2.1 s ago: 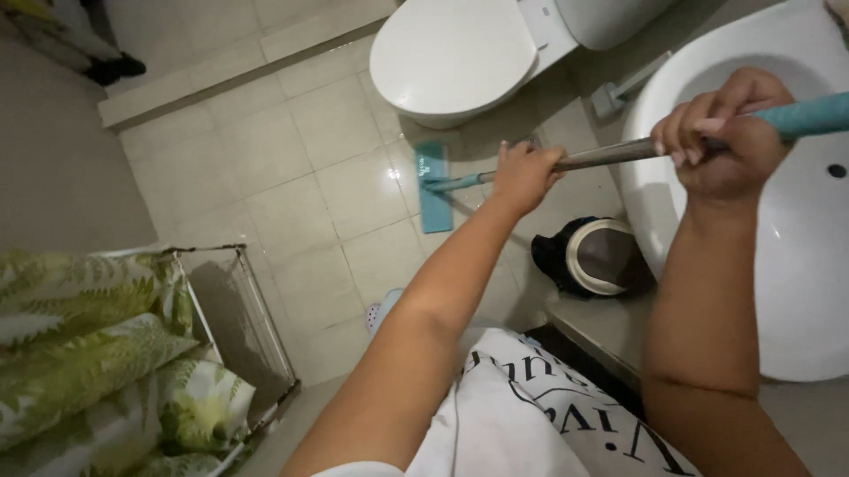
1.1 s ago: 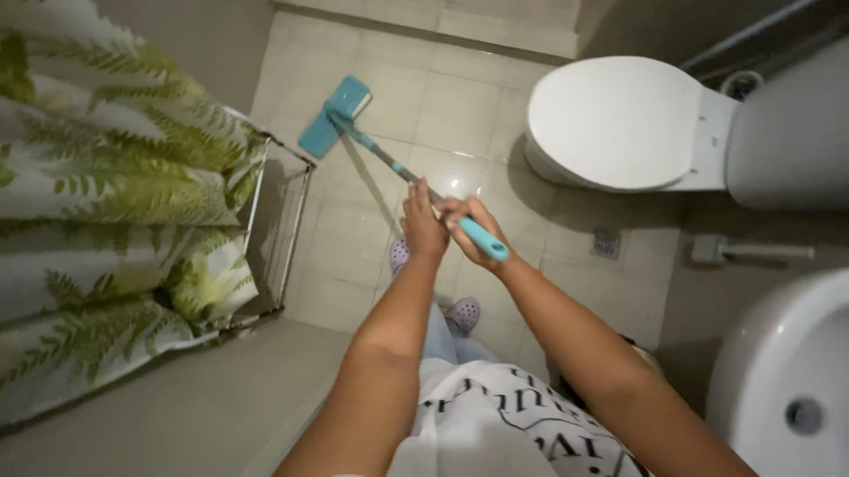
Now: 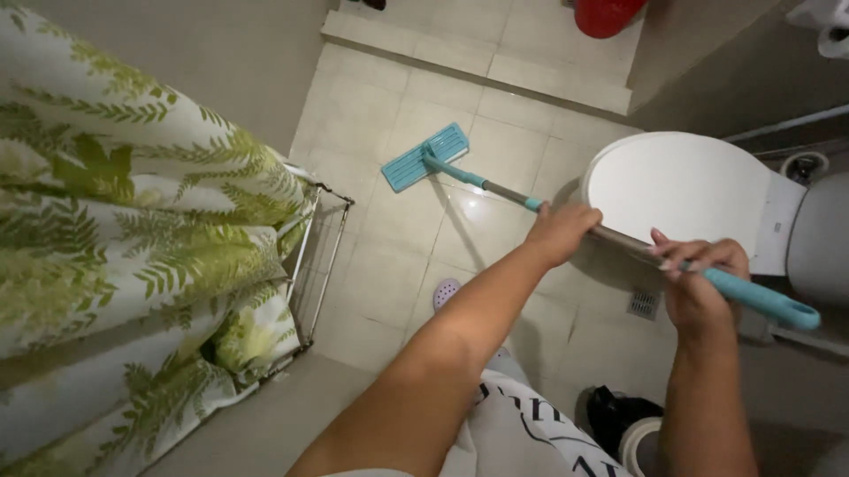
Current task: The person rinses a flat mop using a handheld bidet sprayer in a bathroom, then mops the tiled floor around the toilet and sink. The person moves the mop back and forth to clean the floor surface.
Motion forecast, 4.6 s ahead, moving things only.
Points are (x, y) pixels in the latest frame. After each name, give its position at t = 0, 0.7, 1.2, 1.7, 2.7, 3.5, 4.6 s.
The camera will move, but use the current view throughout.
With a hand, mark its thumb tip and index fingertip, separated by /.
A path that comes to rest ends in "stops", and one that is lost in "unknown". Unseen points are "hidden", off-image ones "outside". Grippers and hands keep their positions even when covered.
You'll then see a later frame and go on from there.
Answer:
teal flat mop with metal handle: (533, 204) (398, 129) (457, 135) (553, 156) (492, 103) (693, 120) outside
left hand: (587, 225)/(594, 222) (441, 195)/(435, 147) (501, 204)/(507, 146) (586, 220)/(613, 163) (522, 148)/(508, 113) (747, 142)/(749, 135) (547, 18)/(561, 8)
right hand: (669, 259)/(687, 268) (455, 179)/(458, 169) (547, 181)/(556, 169) (758, 176)/(749, 199) (606, 132)/(604, 132) outside outside

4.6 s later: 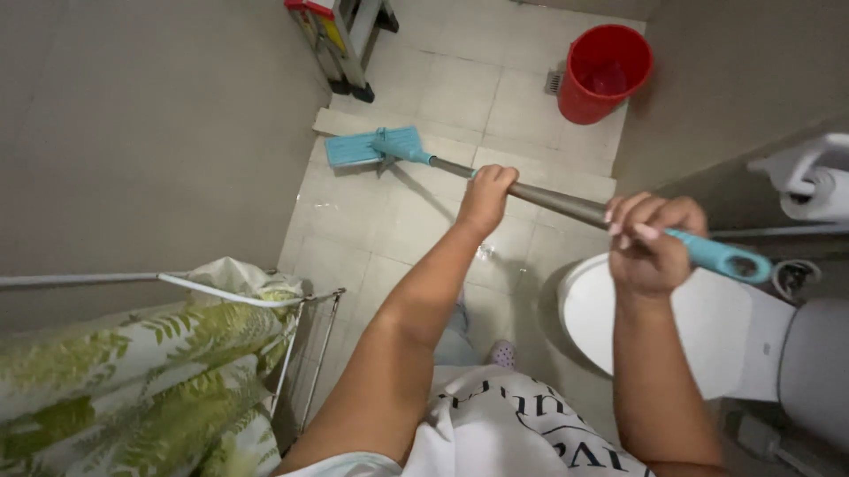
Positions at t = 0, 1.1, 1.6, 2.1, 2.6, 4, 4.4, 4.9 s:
teal flat mop with metal handle: (520, 189) (511, 128) (549, 150) (593, 165) (636, 114) (566, 28) (517, 22) (445, 10)
left hand: (503, 186)/(515, 179) (491, 134)/(509, 120) (533, 156)/(550, 148) (573, 170)/(587, 161) (612, 117)/(625, 103) (603, 42)/(616, 40) (513, 42)/(517, 50) (478, 63)/(477, 40)
right hand: (649, 227)/(650, 240) (707, 152)/(686, 186) (740, 173)/(723, 206) (805, 183)/(794, 216) outside unknown

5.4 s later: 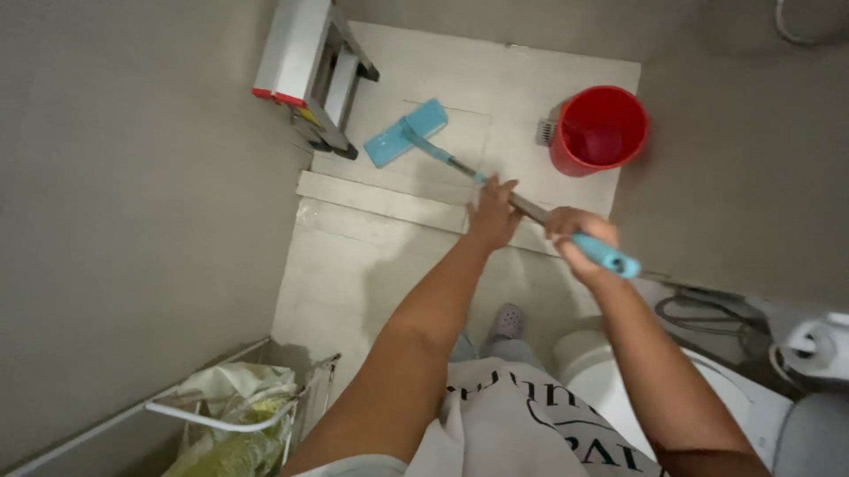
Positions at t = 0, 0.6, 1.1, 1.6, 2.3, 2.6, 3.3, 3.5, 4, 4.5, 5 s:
teal flat mop with metal handle: (480, 179) (593, 232) (522, 181) (464, 100) (484, 221) (509, 293) (492, 293) (478, 251) (474, 171) (499, 256) (537, 352)
left hand: (520, 215)/(515, 184) (630, 270)/(628, 250) (514, 234)/(519, 195) (451, 205)/(463, 159) (518, 290)/(532, 260) (553, 355)/(565, 334) (511, 328)/(518, 317) (480, 302)/(493, 249) (418, 252)/(440, 204) (492, 320)/(525, 292) (559, 388)/(570, 383)
right hand: (555, 235)/(564, 238) (708, 325)/(726, 335) (558, 250)/(566, 255) (507, 134)/(508, 145) (525, 317)/(534, 324) (568, 412)/(574, 426) (507, 385)/(513, 396) (478, 325)/(484, 333) (472, 226)/(476, 230) (516, 349)/(520, 358) outside

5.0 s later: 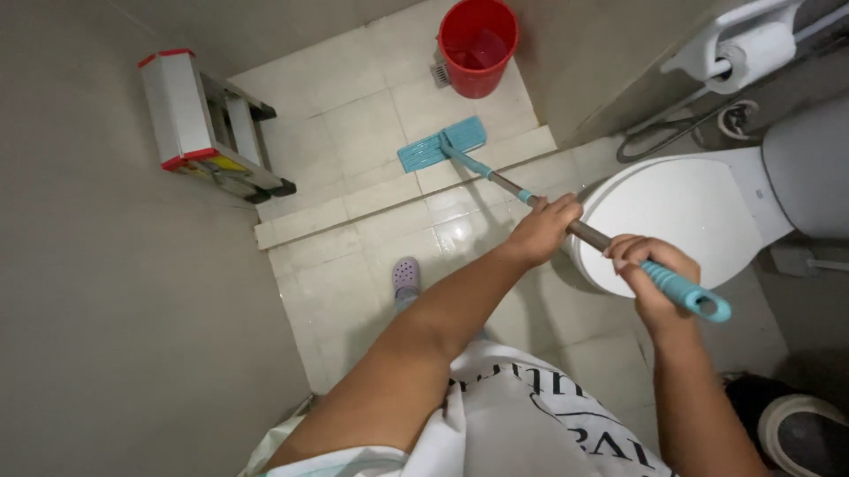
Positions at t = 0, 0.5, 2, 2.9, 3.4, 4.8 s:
teal flat mop with metal handle: (527, 197) (522, 169) (327, 128) (472, 171) (573, 174) (574, 166)
left hand: (568, 228)/(574, 218) (575, 195)/(575, 190) (377, 149)/(374, 139) (528, 201)/(517, 168) (613, 218)/(612, 186) (593, 213)/(596, 186)
right hand: (617, 264)/(624, 270) (642, 214)/(646, 215) (386, 159)/(387, 155) (570, 207)/(576, 207) (679, 230)/(680, 243) (636, 234)/(641, 242)

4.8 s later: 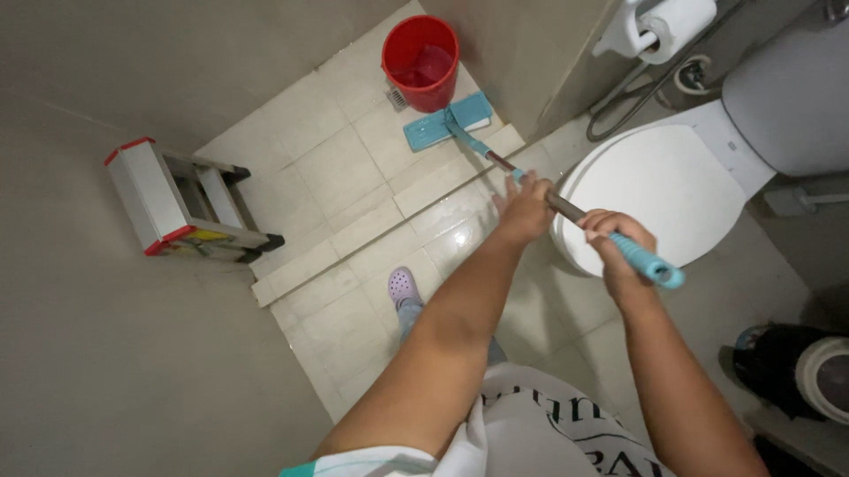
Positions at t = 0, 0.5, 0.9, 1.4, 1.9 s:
teal flat mop with metal handle: (519, 175) (508, 182) (456, 165) (320, 139) (265, 127)
left hand: (553, 213)/(551, 185) (565, 205)/(562, 194) (511, 188)/(507, 177) (375, 160)/(372, 152) (337, 171)/(325, 141)
right hand: (587, 233)/(593, 241) (620, 222)/(624, 226) (553, 197)/(556, 195) (373, 168)/(377, 164) (303, 159)/(307, 160)

